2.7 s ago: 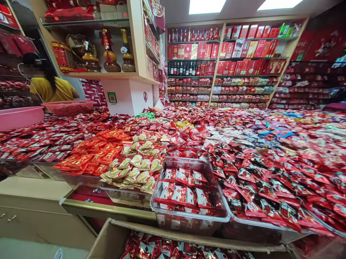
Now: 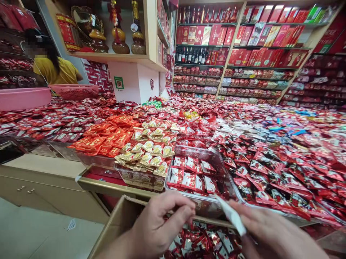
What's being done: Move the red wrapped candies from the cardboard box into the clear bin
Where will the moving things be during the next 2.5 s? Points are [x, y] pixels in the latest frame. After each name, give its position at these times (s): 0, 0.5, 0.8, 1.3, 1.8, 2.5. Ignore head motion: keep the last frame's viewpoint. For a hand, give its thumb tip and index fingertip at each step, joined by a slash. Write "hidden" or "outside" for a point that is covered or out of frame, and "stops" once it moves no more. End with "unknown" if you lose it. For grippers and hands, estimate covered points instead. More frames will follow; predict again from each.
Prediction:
left hand: [191, 206]/[198, 210] [191, 177]/[194, 160] [193, 176]/[190, 161] [194, 174]/[189, 165] [197, 177]/[194, 159] [199, 177]/[196, 161]

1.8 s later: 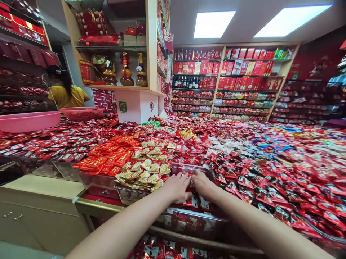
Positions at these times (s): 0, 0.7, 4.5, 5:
red and white wrapped candy: hidden hidden [187, 180] [178, 172]
left hand: [193, 195]/[190, 177] [194, 195]/[192, 179] outside [156, 225]/[162, 228]
right hand: [192, 185]/[192, 182] [194, 183]/[193, 183] [190, 179]/[191, 172] [176, 174]/[178, 173]

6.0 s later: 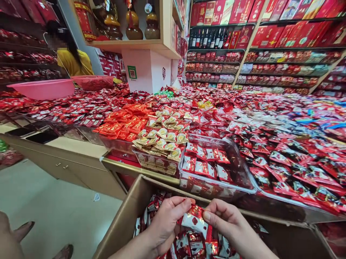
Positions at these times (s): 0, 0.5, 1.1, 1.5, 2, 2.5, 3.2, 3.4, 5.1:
red and white wrapped candy: [195, 220] [196, 212] [195, 210] [196, 218] [205, 216] [215, 164] [225, 173] [226, 176] hidden
left hand: [192, 198]/[195, 205] [197, 216]/[196, 215] [198, 222]/[196, 207] [199, 233]/[196, 212] [206, 222]/[207, 207] [220, 170]/[220, 167] [221, 177]/[222, 179] [222, 179]/[222, 181] unknown
right hand: [204, 210]/[208, 220] [203, 221]/[200, 217] unknown

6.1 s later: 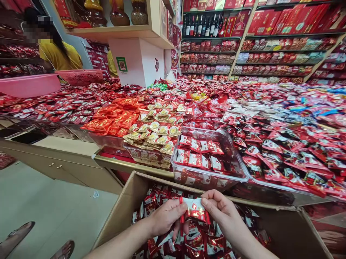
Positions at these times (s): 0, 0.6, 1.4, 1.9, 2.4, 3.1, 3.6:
red and white wrapped candy: [195, 209] [188, 203] [194, 207] [197, 210] [192, 198] [188, 207] [190, 206]
left hand: [190, 205]/[196, 219] [189, 214]/[189, 197] [178, 213]/[186, 200] [188, 214]/[189, 216] [184, 203]/[186, 205] [187, 222]/[190, 213] [184, 203]/[186, 204]
right hand: [203, 198]/[202, 201] [199, 208]/[196, 200] [203, 204]/[201, 197] [203, 203]/[203, 202] [208, 206]/[205, 199] unknown

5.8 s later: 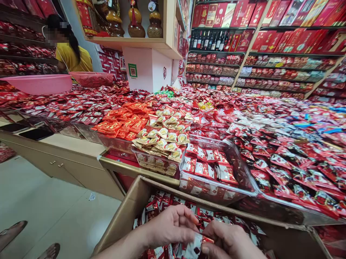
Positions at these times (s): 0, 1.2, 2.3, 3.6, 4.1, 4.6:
red and white wrapped candy: [197, 246] [190, 169] [198, 150] [203, 150] hidden hidden
left hand: [196, 240]/[196, 225] [189, 224]/[187, 218] [188, 229]/[187, 225] unknown
right hand: [203, 244]/[204, 249] [197, 176]/[194, 182] [206, 148]/[205, 151] [207, 147]/[207, 149] unknown

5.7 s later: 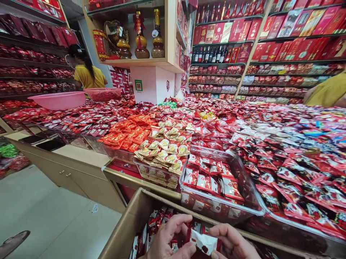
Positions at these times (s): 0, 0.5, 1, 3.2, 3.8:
red and white wrapped candy: [203, 243] [224, 177] [215, 179] [219, 185] [219, 185]
left hand: [190, 244]/[191, 218] [188, 228]/[190, 225] [189, 227]/[190, 227] outside/[194, 250] [204, 228]/[208, 240]

